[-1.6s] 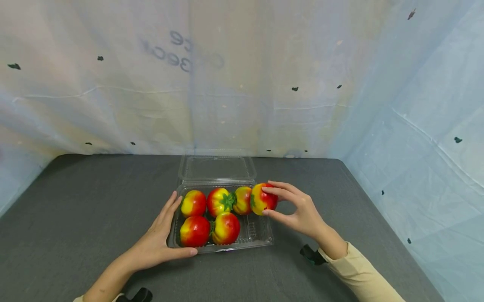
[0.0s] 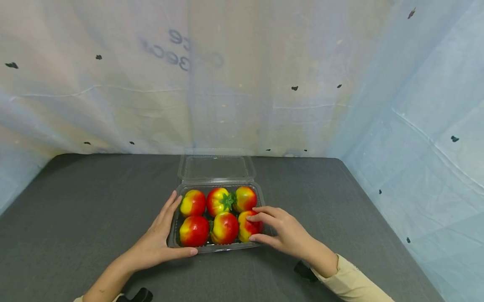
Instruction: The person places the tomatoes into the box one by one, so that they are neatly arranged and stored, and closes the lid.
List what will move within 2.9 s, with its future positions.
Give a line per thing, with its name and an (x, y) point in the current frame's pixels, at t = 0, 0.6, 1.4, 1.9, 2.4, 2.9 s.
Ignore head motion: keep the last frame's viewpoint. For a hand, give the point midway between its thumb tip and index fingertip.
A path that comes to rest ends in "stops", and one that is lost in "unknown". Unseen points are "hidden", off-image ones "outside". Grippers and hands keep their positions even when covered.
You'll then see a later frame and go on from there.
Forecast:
right hand: (246, 232) (251, 216) (250, 190) (252, 178) (253, 170) (251, 168)

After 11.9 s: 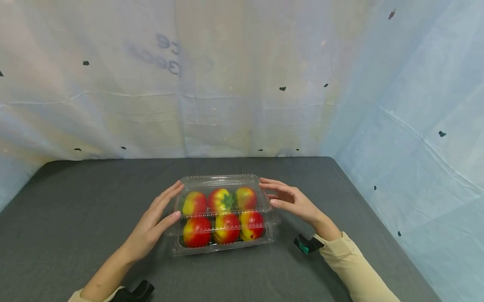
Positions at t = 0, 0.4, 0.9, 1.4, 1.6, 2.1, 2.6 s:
left hand: (179, 200) (180, 205) (180, 213) (176, 222) (174, 221) (173, 227) (172, 227)
right hand: (263, 196) (263, 200) (262, 208) (265, 212) (265, 216) stops

